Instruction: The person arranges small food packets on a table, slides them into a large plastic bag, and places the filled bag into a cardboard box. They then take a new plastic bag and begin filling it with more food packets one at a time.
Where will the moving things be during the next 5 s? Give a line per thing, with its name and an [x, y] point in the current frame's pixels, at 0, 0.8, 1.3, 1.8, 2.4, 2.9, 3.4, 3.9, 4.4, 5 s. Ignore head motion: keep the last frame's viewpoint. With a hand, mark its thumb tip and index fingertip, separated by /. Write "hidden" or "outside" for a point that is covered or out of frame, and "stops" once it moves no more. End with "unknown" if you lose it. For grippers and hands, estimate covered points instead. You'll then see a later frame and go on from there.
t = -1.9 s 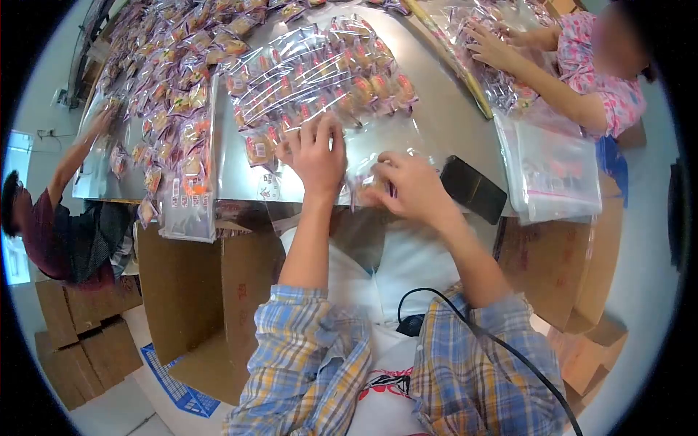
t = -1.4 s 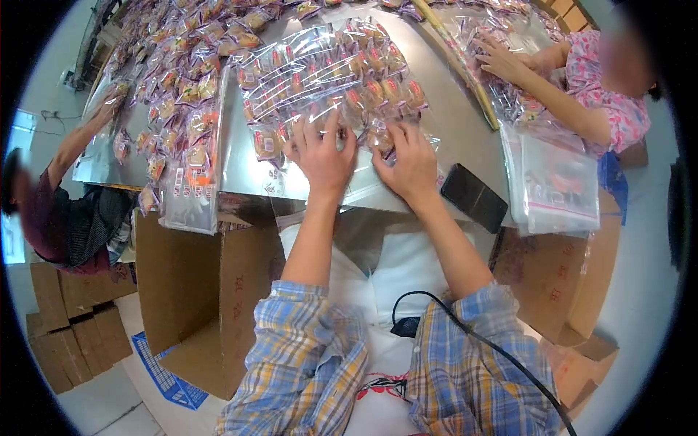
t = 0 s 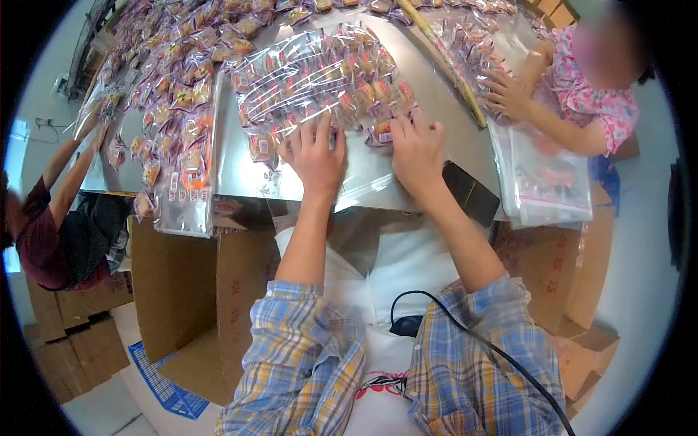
large clear plastic bag filled with packets: [322, 104] [314, 104] [314, 99] stops
purple-edged pastry packet: [384, 133] [411, 171] stops
left hand: [340, 131]/[328, 114] [332, 136]/[320, 127] [334, 131]/[322, 118] [329, 129]/[317, 117] [329, 128]/[317, 106] [333, 137]/[325, 119] [345, 124]/[329, 101] [342, 122]/[336, 102] [344, 123]/[333, 100] [358, 127]/[343, 94]
right hand: [399, 141]/[391, 123] [353, 135]/[356, 110] [336, 129]/[352, 101] [337, 122]/[346, 102] [349, 128]/[335, 94] [340, 121]/[333, 102] [363, 122]/[356, 89] [357, 117]/[351, 93] [357, 115]/[362, 104] [366, 123]/[354, 90]

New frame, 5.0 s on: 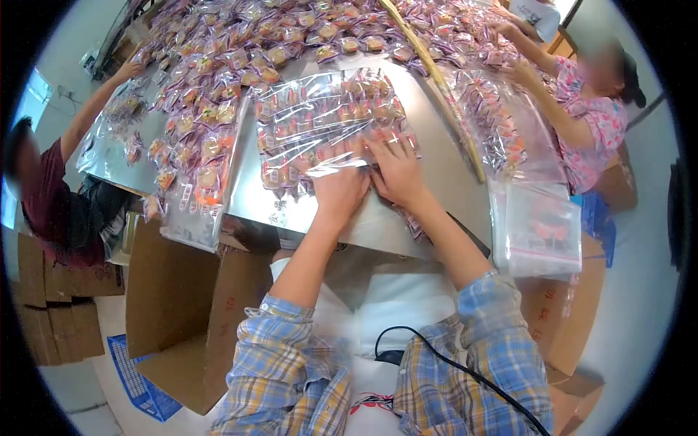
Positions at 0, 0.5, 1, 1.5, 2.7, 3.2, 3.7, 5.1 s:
purple-edged pastry packet: [413, 226] [413, 226] [413, 226] [413, 226] [413, 226] [410, 219] [451, 167] [440, 156]
left hand: [366, 172]/[357, 140] [356, 167]/[361, 140] [355, 164]/[360, 137] [363, 161]/[357, 141] [332, 169]/[335, 140] [332, 181]/[331, 150] [366, 170]/[355, 147] [291, 186]/[262, 173]
right hand: [374, 169]/[368, 138] [379, 154]/[371, 135] [382, 154]/[376, 139] [386, 152]/[377, 138] [352, 168]/[350, 141] [391, 213]/[391, 183] [440, 168]/[451, 160] [319, 182]/[321, 151]

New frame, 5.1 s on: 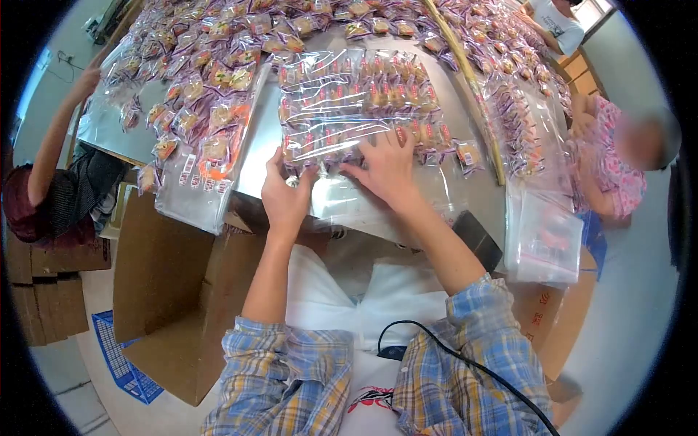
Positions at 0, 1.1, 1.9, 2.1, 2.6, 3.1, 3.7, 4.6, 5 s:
left hand: [314, 167]/[282, 149] [311, 166]/[283, 151] [305, 166]/[277, 150] [355, 209]/[350, 197] [382, 165]/[381, 136] [381, 161]/[378, 135] [380, 173]/[384, 149] [385, 157]/[384, 146] [383, 157]/[386, 143]
right hand: [345, 166]/[352, 132] [336, 157]/[348, 131] [369, 172]/[382, 141] [382, 168]/[397, 136] [389, 160]/[394, 142] [397, 176]/[400, 149] [397, 178]/[400, 148] [392, 175]/[398, 144] [400, 159]/[401, 132]

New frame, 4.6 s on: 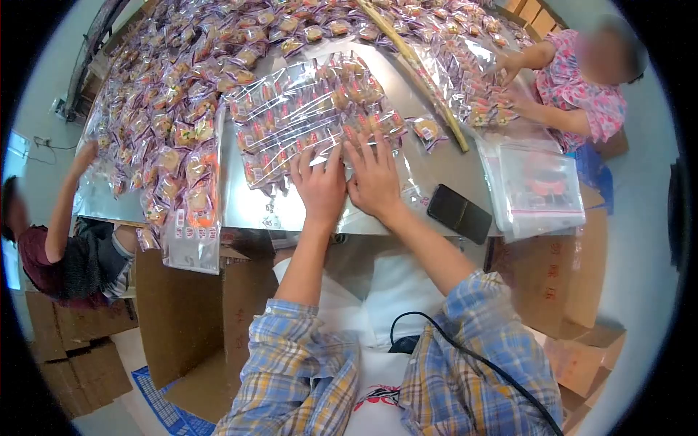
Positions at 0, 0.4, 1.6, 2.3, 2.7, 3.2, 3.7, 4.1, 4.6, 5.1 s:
large clear plastic bag filled with packets: [313, 125] [313, 126] [307, 126] [307, 125] [306, 125] [309, 124] [313, 123] [319, 122] [317, 125] [317, 139]
purple-edged pastry packet: [426, 131] [426, 131] [416, 140] [377, 166] [376, 165] [375, 171] [381, 173] [429, 130] stops
left hand: [341, 161]/[337, 151] [339, 161]/[337, 147] [339, 165]/[335, 149] [338, 163]/[335, 143] [339, 163]/[332, 145] [328, 163]/[316, 143] [329, 166]/[326, 155] [330, 162]/[326, 146] [330, 164]/[326, 149] [333, 201]/[326, 178]
right hand: [355, 175]/[349, 145] [359, 157]/[350, 133] [407, 149]/[420, 128] [369, 175]/[379, 148] [372, 174]/[379, 145] [369, 182]/[378, 155] [376, 181]/[387, 158] [427, 130]/[440, 116] [374, 232]/[370, 199] [390, 236]/[383, 210]

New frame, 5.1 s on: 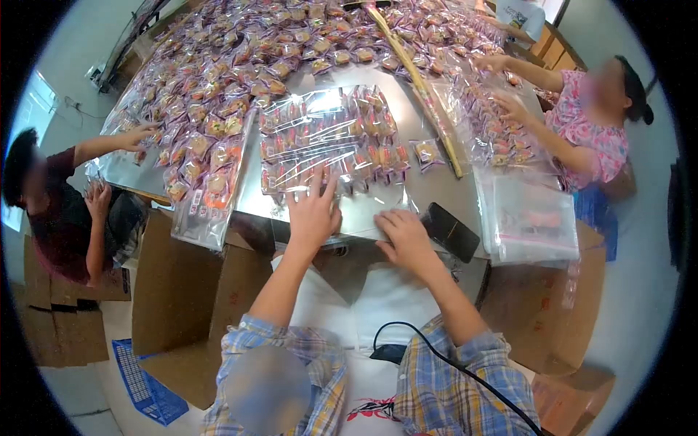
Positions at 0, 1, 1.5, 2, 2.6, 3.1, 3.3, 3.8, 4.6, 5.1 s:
purple-edged pastry packet: hidden [364, 217] [393, 192] [364, 202] [358, 205] [359, 194] [364, 193] [348, 180] hidden hidden
left hand: [334, 203]/[332, 181] [351, 198]/[333, 182] [333, 192]/[325, 183] [337, 191]/[327, 174] [343, 202]/[341, 170] [343, 197]/[341, 170] [339, 197]/[340, 170] [336, 195]/[338, 169] [338, 174]/[339, 152] [336, 170]/[345, 147]
right hand: [381, 242]/[377, 217] [352, 230]/[365, 186] [385, 202]/[390, 180] [362, 206]/[365, 181] [340, 208]/[357, 183] [359, 191]/[359, 178] [368, 200]/[366, 185] [358, 172]/[358, 154] [362, 167]/[365, 156] [362, 162]/[358, 152]

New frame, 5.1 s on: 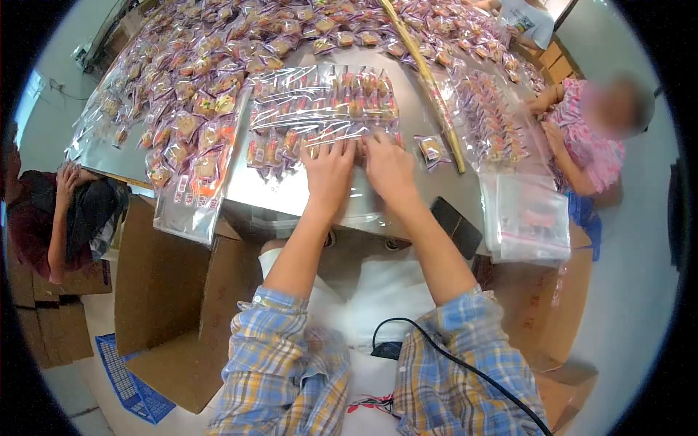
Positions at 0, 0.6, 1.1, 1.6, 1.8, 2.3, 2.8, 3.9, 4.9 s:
purple-edged pastry packet: hidden hidden [375, 178] [374, 171] [358, 170] [352, 159] [345, 150] hidden hidden
left hand: [341, 157]/[352, 133] [338, 156]/[343, 135] [355, 160]/[349, 137] [345, 159]/[349, 133] [340, 155]/[345, 137] [339, 158]/[337, 134] [332, 153]/[327, 135] [349, 154]/[338, 136] [291, 170]/[280, 149]
right hand: [371, 151]/[366, 139] [368, 152]/[365, 140] [370, 188]/[378, 150] [378, 174]/[377, 157] [352, 188]/[366, 157] [353, 174]/[345, 150] [352, 161]/[350, 142] [365, 152]/[364, 127] [305, 169]/[298, 134]

